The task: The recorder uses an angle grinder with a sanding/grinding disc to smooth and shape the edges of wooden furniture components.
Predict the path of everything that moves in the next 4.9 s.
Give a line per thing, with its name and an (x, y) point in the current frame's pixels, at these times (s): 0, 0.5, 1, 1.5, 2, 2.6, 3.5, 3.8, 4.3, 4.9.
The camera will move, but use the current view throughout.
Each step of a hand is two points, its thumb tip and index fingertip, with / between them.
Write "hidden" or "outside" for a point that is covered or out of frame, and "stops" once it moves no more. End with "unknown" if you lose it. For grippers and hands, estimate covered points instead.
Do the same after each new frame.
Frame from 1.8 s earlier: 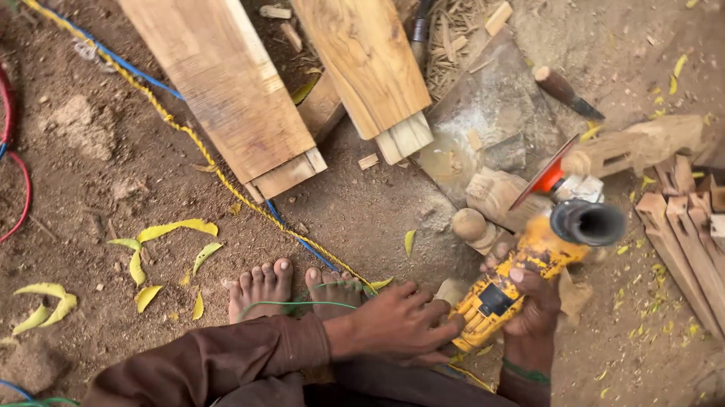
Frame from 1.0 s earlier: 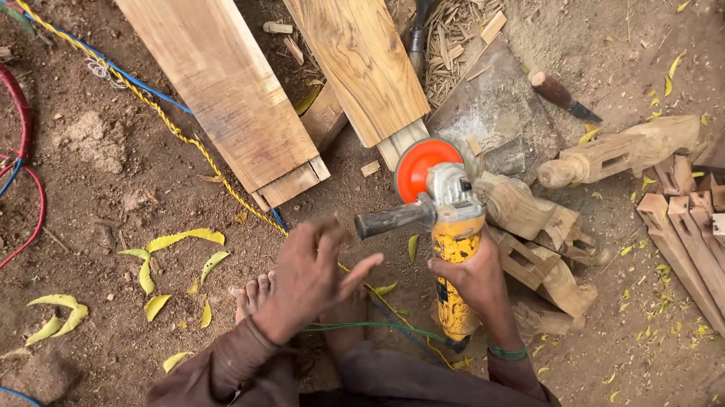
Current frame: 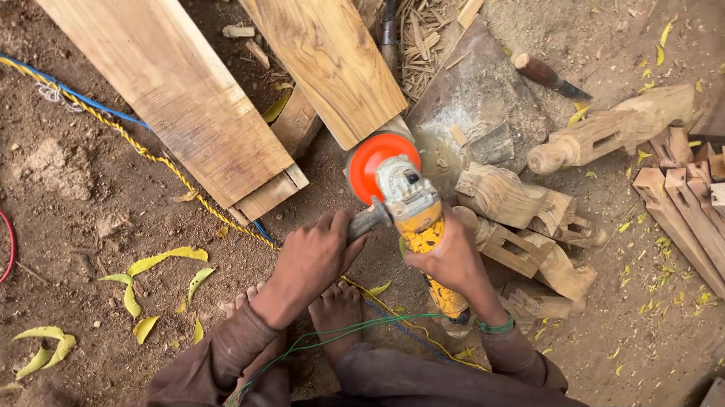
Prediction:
yellow angle grinder with orange disc: (419, 226) (413, 230) (406, 222) (460, 241) (492, 268) (466, 262) (459, 261) (436, 227) (407, 190) (395, 194)
golden wooden plank with pale tenon: (326, 62) (326, 62) (326, 62) (326, 62) outside (236, 29) (235, 26) (229, 15) stops
left hand: (363, 240)/(340, 225) (356, 246)/(333, 234) (347, 241)/(321, 231) (321, 174)/(332, 176) (325, 166)/(326, 160) (309, 179)/(323, 167) (309, 170)/(329, 157) (363, 238)/(362, 232) (354, 255)/(331, 212) (349, 252)/(322, 228)
right hand: (407, 252)/(421, 211) (402, 260)/(415, 221) (389, 254)/(397, 215) (416, 266)/(414, 248) (458, 293)/(461, 254) (441, 288)/(442, 244) (432, 281)/(428, 238) (419, 248)/(403, 211) (382, 216)/(373, 201) (362, 225)/(379, 240)

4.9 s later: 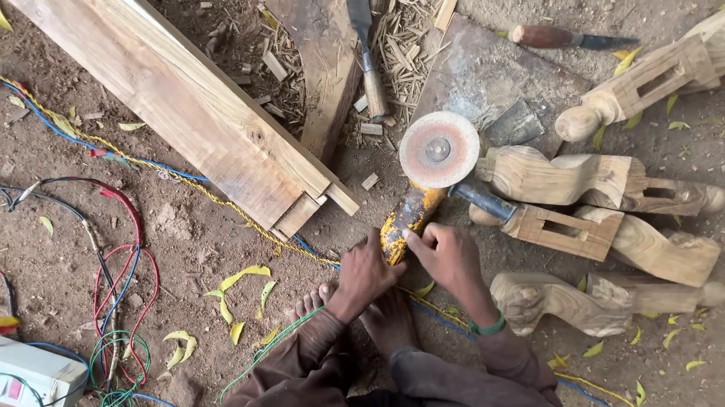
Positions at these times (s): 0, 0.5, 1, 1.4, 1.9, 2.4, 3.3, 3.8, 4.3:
yellow angle grinder with orange disc: (420, 200) (423, 201) (425, 195) (328, 336) stops
golden wooden plank with pale tenon: (232, 96) (244, 99) (255, 106) (183, 94) (18, 25) outside outside (20, 4) (34, 18)
left hand: (401, 265)/(374, 244) (400, 266)/(371, 232) (395, 262)/(370, 233) (274, 244)/(306, 235) (119, 245)/(201, 236) (20, 226)/(143, 220) (3, 213)/(148, 200) (57, 239)/(139, 190) (61, 234)/(167, 245)
right hand: (408, 237)/(430, 249) (341, 202)/(354, 193) (373, 206)/(367, 211) (388, 168)/(332, 187) (299, 145)/(231, 208) (282, 90)/(184, 169) (343, 108)/(276, 165) (342, 132)/(283, 179) (344, 144)/(300, 188)

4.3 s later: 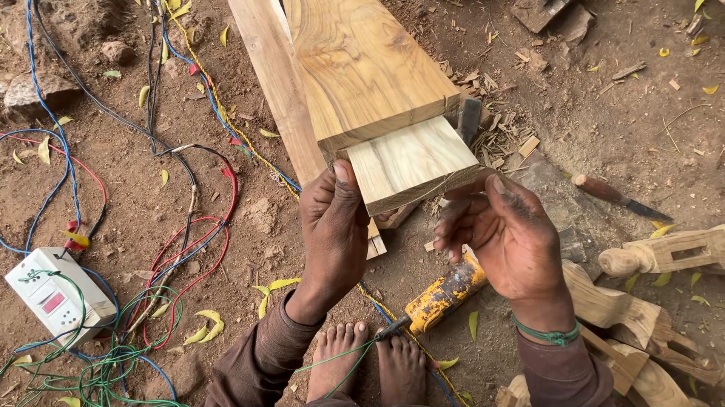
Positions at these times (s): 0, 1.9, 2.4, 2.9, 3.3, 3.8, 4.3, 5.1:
yellow angle grinder with orange disc: (459, 283) hidden hidden (575, 341) (616, 381) (625, 385) (573, 378) (526, 332)
golden wooden plank with pale tenon: (365, 75) (392, 185) stops

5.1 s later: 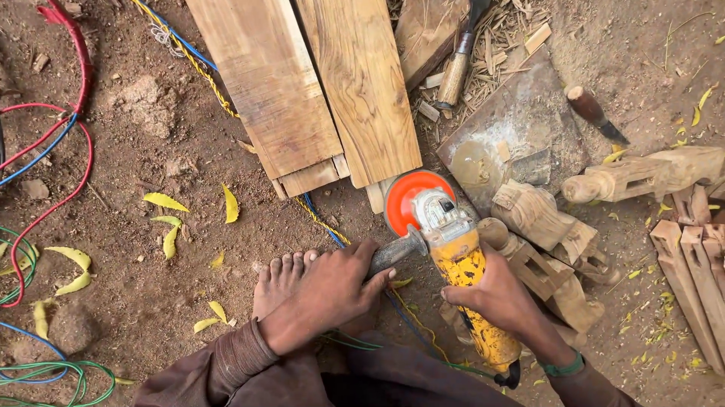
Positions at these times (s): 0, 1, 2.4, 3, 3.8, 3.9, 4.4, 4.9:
yellow angle grinder with orange disc: (457, 256) (463, 253) (471, 245) (475, 267) (462, 273) (458, 267) (436, 269) (441, 267)
left hand: (391, 274)/(370, 252) (398, 272)/(378, 254) (407, 263)/(390, 244) (410, 285)/(395, 263) (398, 292)/(388, 269) (397, 286)/(386, 263) (379, 293)/(371, 264) (382, 290)/(370, 266)
right hand: (446, 292)/(450, 257) (459, 290)/(455, 262) (467, 287)/(463, 268) (467, 308)/(465, 287) (450, 311)/(454, 279) (447, 306)/(452, 275) (428, 307)/(433, 271) (431, 304)/(433, 276)

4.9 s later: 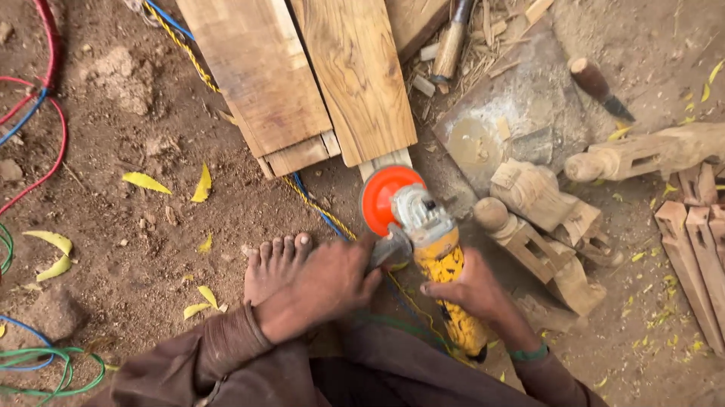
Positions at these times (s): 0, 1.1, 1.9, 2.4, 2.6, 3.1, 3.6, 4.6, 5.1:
yellow angle grinder with orange disc: (436, 251) (429, 235) (431, 237) (454, 264) (440, 254) (440, 246) (434, 244) (411, 249) (441, 256)
left hand: (375, 276)/(362, 251) (369, 262)/(361, 233) (370, 257)/(358, 235) (391, 272)/(381, 247) (379, 266)/(369, 238) (379, 258)/(374, 225) (373, 257)/(371, 224) (351, 262)/(345, 233) (380, 264)/(375, 236)
right hand: (425, 289)/(428, 259) (418, 276)/(430, 239) (421, 271)/(432, 229) (433, 293)/(441, 265) (423, 281)/(434, 249) (421, 275)/(434, 247) (418, 274)/(431, 242) (398, 277)/(412, 239) (422, 287)/(433, 254)

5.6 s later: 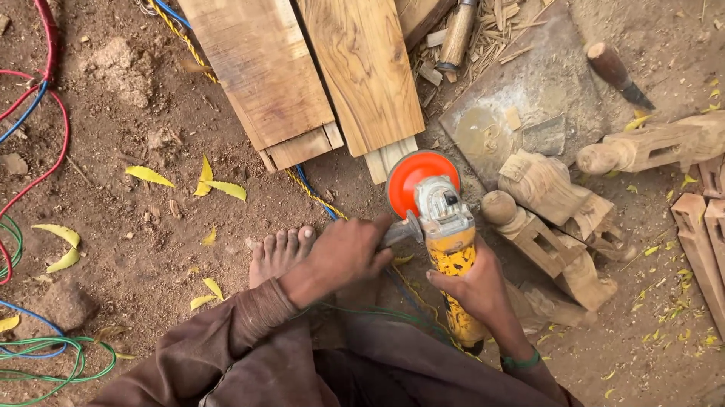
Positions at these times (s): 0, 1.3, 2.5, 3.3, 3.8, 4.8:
yellow angle grinder with orange disc: (449, 244) (480, 250) (441, 237) (482, 248) (453, 245) (468, 248)
left hand: (391, 257)/(385, 230) (415, 250)/(408, 229) (380, 252)/(375, 220) (422, 248)/(411, 224) (396, 254)/(385, 223) (406, 261)/(398, 231)
right hand: (433, 276)/(448, 244) (455, 279)/(466, 261) (425, 269)/(437, 239) (456, 276)/(466, 259) (434, 276)/(444, 247) (451, 285)/(465, 255)

